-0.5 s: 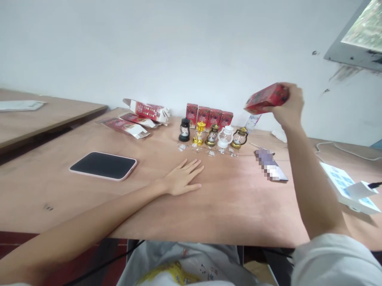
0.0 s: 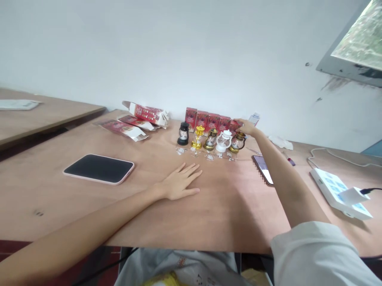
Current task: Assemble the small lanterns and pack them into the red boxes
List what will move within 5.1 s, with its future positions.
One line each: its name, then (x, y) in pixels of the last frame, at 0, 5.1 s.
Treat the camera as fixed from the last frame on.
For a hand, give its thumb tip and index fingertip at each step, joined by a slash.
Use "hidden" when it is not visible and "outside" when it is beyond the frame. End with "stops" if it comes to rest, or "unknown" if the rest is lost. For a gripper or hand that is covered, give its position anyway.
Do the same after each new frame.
large bronze lantern: (238, 142) (227, 156)
right hand: (235, 130)/(233, 121) (235, 153)/(232, 153)

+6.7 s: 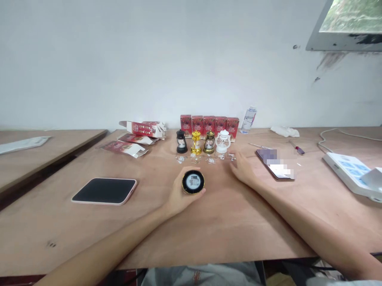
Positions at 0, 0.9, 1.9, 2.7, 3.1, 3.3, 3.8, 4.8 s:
large bronze lantern: (193, 181) (192, 178) (192, 178) (196, 182) (200, 184) (201, 185) (197, 177) (203, 185)
left hand: (203, 188)/(198, 172) (201, 183)/(197, 170) (198, 183)/(196, 168) (199, 189)/(202, 169) (204, 189)/(203, 171) (205, 190)/(205, 172) (196, 184)/(197, 169) (207, 192)/(204, 177)
right hand: (232, 163)/(228, 155) (229, 183)/(220, 174) (223, 170)/(222, 173) (218, 180)/(219, 178) (206, 186)/(213, 182) (205, 186)/(212, 182) (221, 185)/(218, 188) (217, 188)/(210, 191)

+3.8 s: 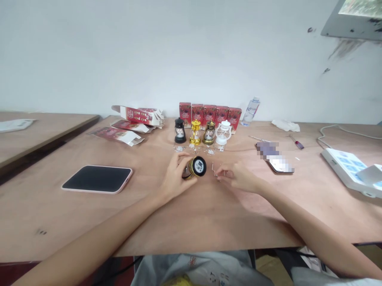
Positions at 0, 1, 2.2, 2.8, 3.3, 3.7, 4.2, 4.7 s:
large bronze lantern: (195, 168) (202, 176) (200, 172) (203, 178) (202, 177) (200, 171) (198, 169) (204, 174)
left hand: (194, 175)/(195, 160) (205, 183)/(203, 168) (203, 181)/(202, 164) (208, 186)/(207, 168) (207, 185)/(206, 168) (202, 180)/(202, 163) (200, 180)/(196, 159) (201, 180)/(204, 166)
right hand: (219, 177)/(216, 179) (217, 180)/(209, 182) (216, 169)/(217, 171) (212, 182)/(207, 183) (211, 183)/(205, 182) (215, 181)/(208, 166) (222, 168)/(216, 168) (221, 168)/(215, 163)

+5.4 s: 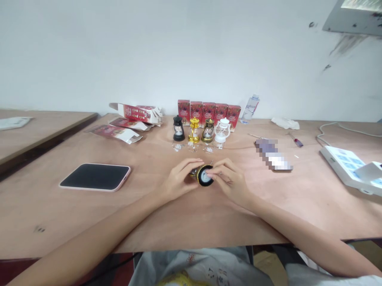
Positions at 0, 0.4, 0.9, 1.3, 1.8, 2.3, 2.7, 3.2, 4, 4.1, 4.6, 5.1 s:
large bronze lantern: (202, 175) (200, 172) (201, 174) (203, 177) (203, 177) (197, 166) (199, 169) (200, 170) (201, 171) (202, 171) (202, 171) (199, 169)
small white battery cover: (207, 175) (203, 172) (205, 174) (206, 177) (205, 177) (199, 166) (202, 169) (203, 170) (204, 171) (205, 171) (205, 171) (202, 168)
left hand: (201, 180)/(205, 166) (200, 178)/(201, 164) (200, 178)/(203, 164) (201, 181)/(205, 167) (203, 182)/(205, 167) (196, 173)/(197, 158) (196, 174)/(199, 161) (195, 174)/(200, 161) (196, 175)/(201, 162) (196, 176)/(202, 163) (197, 176)/(202, 163) (198, 175)/(198, 162)
right hand: (213, 173)/(208, 175) (208, 182)/(202, 171) (212, 177)/(204, 174) (215, 178)/(208, 180) (217, 177)/(209, 181) (221, 160)/(219, 161) (221, 165)/(222, 169) (223, 164)/(224, 167) (221, 166)/(218, 165) (218, 174)/(215, 175) (213, 181)/(210, 184) (211, 183)/(204, 176)

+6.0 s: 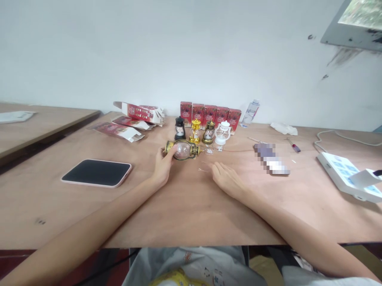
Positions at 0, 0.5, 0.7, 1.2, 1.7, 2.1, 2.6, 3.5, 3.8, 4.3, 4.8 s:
large bronze lantern: (183, 150) (190, 153) (194, 155) (194, 155) (195, 156) (197, 159) (199, 160) (202, 158) (219, 153) (242, 139) (241, 139)
thin wire handle: (205, 167) (215, 162) (217, 162) (217, 161) (219, 161) (219, 164) (219, 163) hidden hidden hidden hidden
left hand: (177, 145)/(172, 147) (186, 151)/(182, 145) (189, 154)/(186, 145) (187, 154)/(186, 146) (188, 153)/(188, 150) (190, 156)/(189, 151) (191, 158)/(189, 149) (197, 162)/(189, 154) (203, 180)/(202, 166) (202, 185)/(204, 173) (150, 126)/(151, 114)
right hand: (216, 170)/(210, 171) (222, 158)/(219, 161) (222, 159)/(219, 160) (223, 159)/(219, 159) (225, 158)/(220, 159) (224, 161)/(219, 164) (222, 159)/(219, 164) (212, 167)/(218, 151) (220, 156)/(224, 147) (239, 139)/(244, 136) (239, 141)/(242, 137)

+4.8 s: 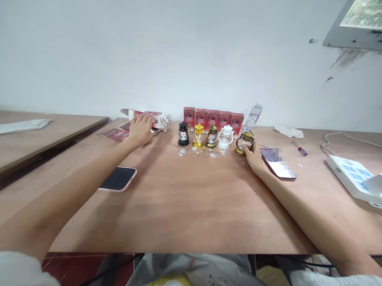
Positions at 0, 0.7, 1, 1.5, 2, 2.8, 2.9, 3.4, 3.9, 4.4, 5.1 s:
red carton with white flaps: (140, 117) (161, 133) (191, 170) (188, 175) (183, 172) (190, 168) (189, 170) (186, 173) (186, 173) (187, 175) (189, 177)
left hand: (155, 131)/(156, 119) (172, 143)/(165, 133) (194, 177)/(202, 173) (201, 191)/(210, 181) (197, 184)/(203, 172) (202, 191)/(202, 184) (204, 192)/(202, 183) (199, 188)/(202, 181) (199, 187)/(204, 183) (202, 185)/(206, 169) (198, 185)/(206, 178)
right hand: (243, 145)/(246, 141) (224, 164)/(236, 147) (220, 176)/(216, 164) (214, 174)/(211, 168) (214, 178)/(211, 178) (218, 177)/(210, 172) (217, 178)/(210, 173) (214, 184)/(210, 174) (210, 188)/(208, 177) (211, 180)/(214, 173) (209, 183)/(212, 175)

